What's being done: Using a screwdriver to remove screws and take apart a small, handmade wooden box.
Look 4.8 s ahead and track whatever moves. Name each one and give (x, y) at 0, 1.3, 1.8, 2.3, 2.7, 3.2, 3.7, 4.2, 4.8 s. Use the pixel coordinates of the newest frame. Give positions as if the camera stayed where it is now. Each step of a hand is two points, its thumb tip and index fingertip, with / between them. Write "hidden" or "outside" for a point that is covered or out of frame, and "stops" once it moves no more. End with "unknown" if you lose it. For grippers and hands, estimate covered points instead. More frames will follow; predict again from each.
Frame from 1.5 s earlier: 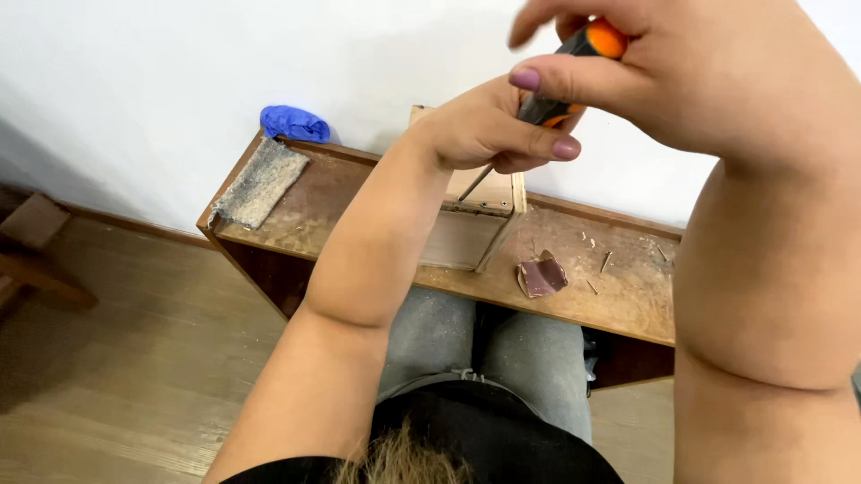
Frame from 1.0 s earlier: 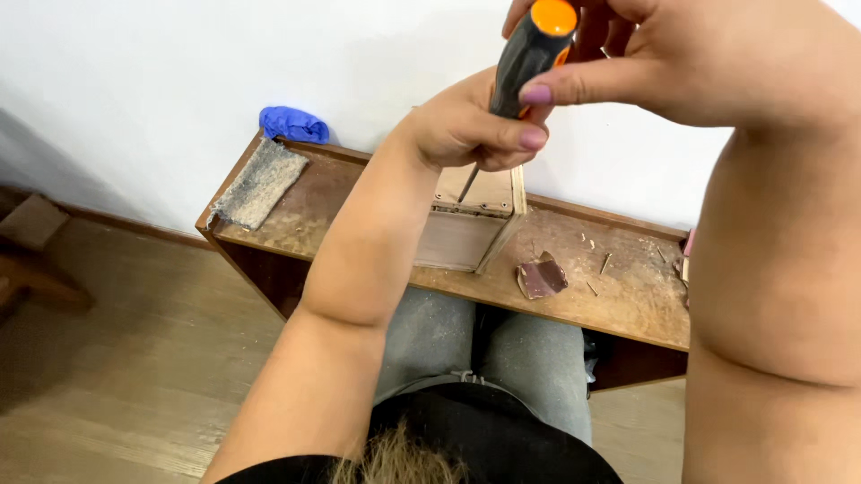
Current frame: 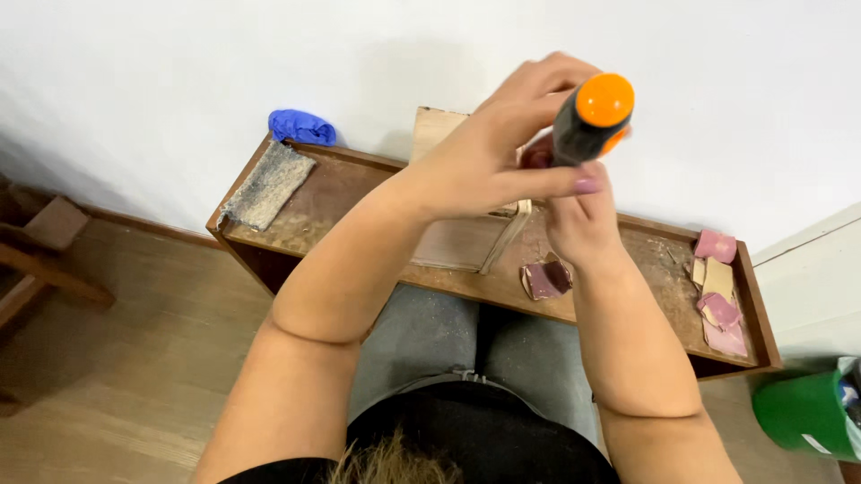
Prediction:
black and orange screwdriver: (570, 153) (599, 256) (599, 259) (609, 264) (630, 270) (638, 276) (629, 274) (590, 270) (592, 266)
small plywood box: (464, 222) (448, 193) (456, 186) (467, 201) (471, 204) (471, 194) (469, 193) (471, 195) (465, 173)
left hand: (600, 181)/(622, 140) (375, 193)/(397, 204) (384, 189)/(404, 193) (422, 176)/(420, 173) (473, 290)/(447, 280) (448, 161)/(448, 172) (428, 205)/(432, 192) (465, 232)/(456, 226) (439, 130)/(434, 131)
right hand: (541, 163)/(528, 178) (586, 260)/(579, 254) (585, 262)/(578, 252) (596, 269)/(589, 259) (615, 272)/(608, 263) (625, 277)/(616, 268) (617, 276)/(612, 263) (582, 274)/(592, 261) (583, 273)/(591, 255)

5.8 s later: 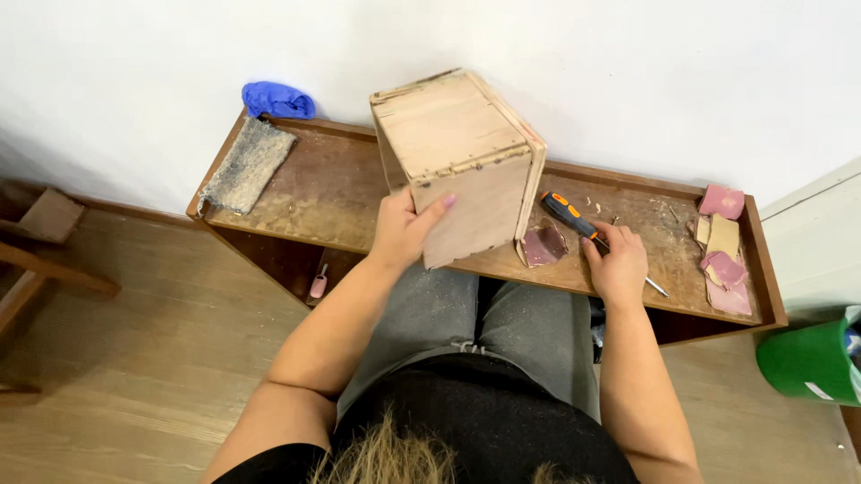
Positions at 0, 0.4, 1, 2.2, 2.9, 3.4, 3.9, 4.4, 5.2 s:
black and orange screwdriver: (595, 237) (606, 232) (648, 238) hidden hidden (658, 195) (663, 197) outside outside
small plywood box: (459, 168) (474, 186) (471, 153) (452, 73) (466, 80) (481, 97) stops
left hand: (461, 195)/(453, 197) (436, 138)/(429, 140) (439, 100)/(434, 121) (430, 106)/(441, 95) (452, 97)/(465, 82) (531, 95)/(534, 84) (510, 110)/(511, 107) (514, 103)/(506, 108) (511, 117)/(501, 118)
right hand: (583, 242)/(592, 224) (594, 237)/(605, 221) (641, 241)/(652, 229) (518, 97)/(515, 101) (527, 97)/(525, 106) (628, 186)/(642, 181) (633, 193)/(652, 181) outside outside

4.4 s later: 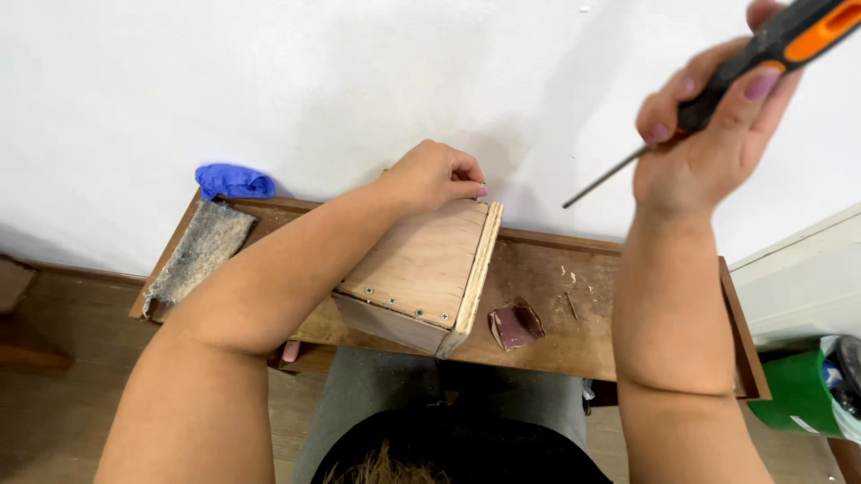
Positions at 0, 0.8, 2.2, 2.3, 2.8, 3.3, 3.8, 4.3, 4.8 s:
black and orange screwdriver: (693, 116) (581, 86) (535, 82) (532, 91) (532, 80) (531, 92) (526, 100) (547, 98) (555, 101)
right hand: (768, 72)/(762, 10) (636, 34)/(614, 1) (522, 75)/(519, 53) (523, 72)/(515, 79) (507, 86)/(513, 108) (511, 83)/(508, 90) (531, 74)/(533, 70) (531, 81)/(562, 90) (548, 81)/(573, 109)

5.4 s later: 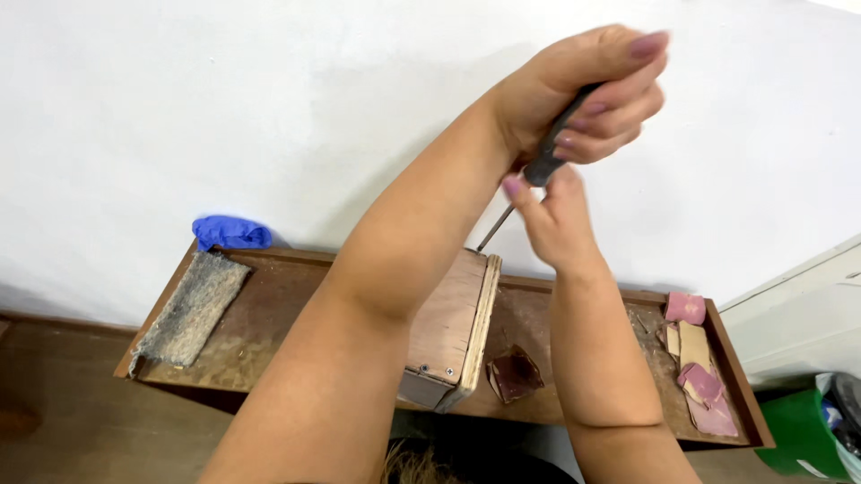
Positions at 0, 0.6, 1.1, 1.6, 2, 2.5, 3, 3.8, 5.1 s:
black and orange screwdriver: (538, 173) (542, 165) (553, 167) (550, 163) (544, 166) (547, 148) (526, 171) (537, 181) (519, 163)
left hand: (687, 38)/(606, 92) (667, 38)/(650, 104) (699, 57)/(694, 101) (677, 51)/(689, 76) (687, 60)/(648, 94) (682, 27)/(631, 69) (658, 57)/(586, 99) (696, 84)/(624, 129) (645, 29)/(570, 82)
right hand: (514, 168)/(520, 174) (517, 233)/(509, 215) (480, 280)/(478, 255) (479, 284)/(475, 268) (480, 279)/(477, 265) (477, 277)/(473, 264) (478, 278)/(475, 263) (480, 277)/(476, 264) (478, 271)/(470, 260)

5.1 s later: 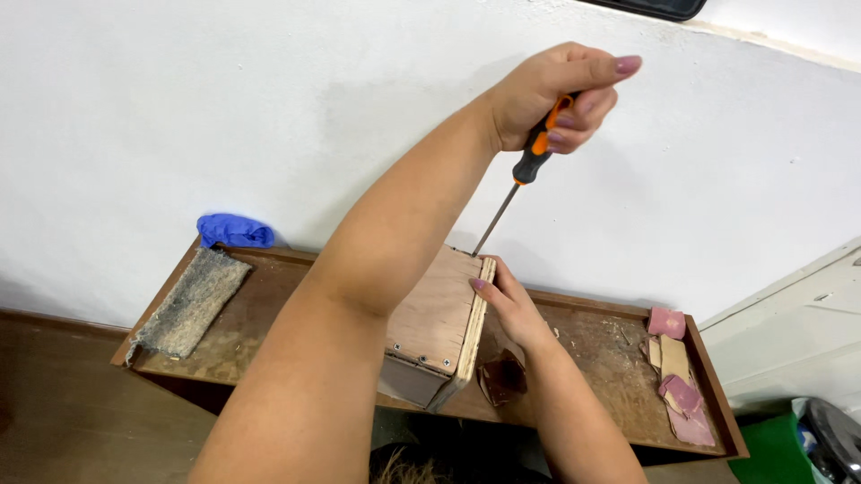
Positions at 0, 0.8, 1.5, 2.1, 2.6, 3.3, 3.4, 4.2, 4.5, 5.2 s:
black and orange screwdriver: (525, 172) (520, 149) (566, 146) (508, 175) (384, 168) (370, 309) (345, 318) (318, 264) (276, 263) (375, 249)
small plywood box: (435, 324) (430, 323) (433, 327) (419, 318) (410, 318) (411, 310) (391, 316) (351, 303) stops
left hand: (642, 61)/(574, 104) (604, 53)/(595, 80) (649, 90)/(611, 114) (562, 118)/(537, 134) (435, 182)/(408, 185) (481, 352)/(456, 298) (447, 365)/(441, 316) (357, 274)/(387, 235) (401, 246)/(383, 227) (406, 266)/(392, 240)
right hand: (476, 278)/(468, 268) (475, 278)/(467, 265) (472, 278)/(465, 266) (471, 279)/(465, 265) (621, 341)/(624, 326) (625, 351)/(633, 347) (620, 343)/(627, 344) (639, 336)/(635, 325) (636, 342)/(628, 332) (645, 335)/(649, 338)

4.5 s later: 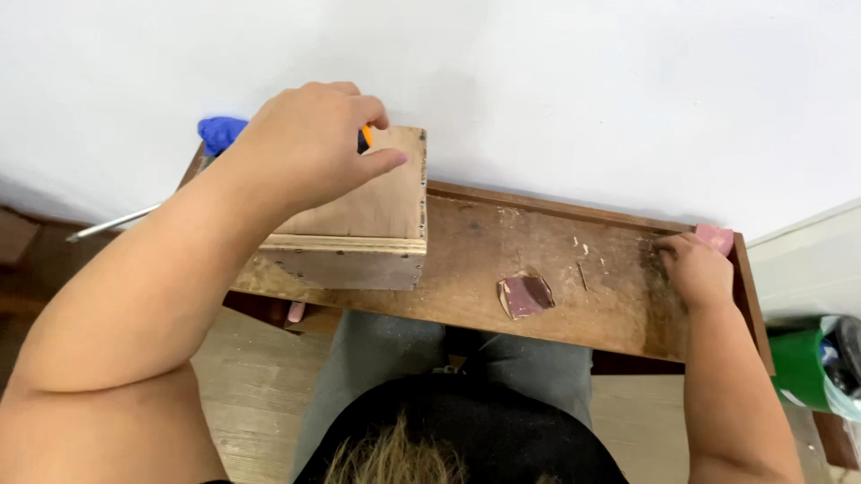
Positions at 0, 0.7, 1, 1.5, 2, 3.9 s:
black and orange screwdriver: (256, 175) (373, 155) (375, 153) (381, 156) (380, 158) outside
small plywood box: (347, 210) (350, 216) (347, 218) (357, 220) (358, 211) (371, 231)
small metal screw: hidden hidden hidden (554, 185) (429, 179) (423, 183)
left hand: (398, 150)/(377, 128) (408, 174)/(393, 144) (407, 166)/(396, 145) (403, 158)/(399, 146) (398, 159)/(396, 143) outside
right hand: (665, 251)/(658, 241) (676, 243)/(680, 246) (672, 245)/(672, 247) (555, 197)/(552, 180) (432, 180)/(434, 172) (429, 180)/(432, 172)

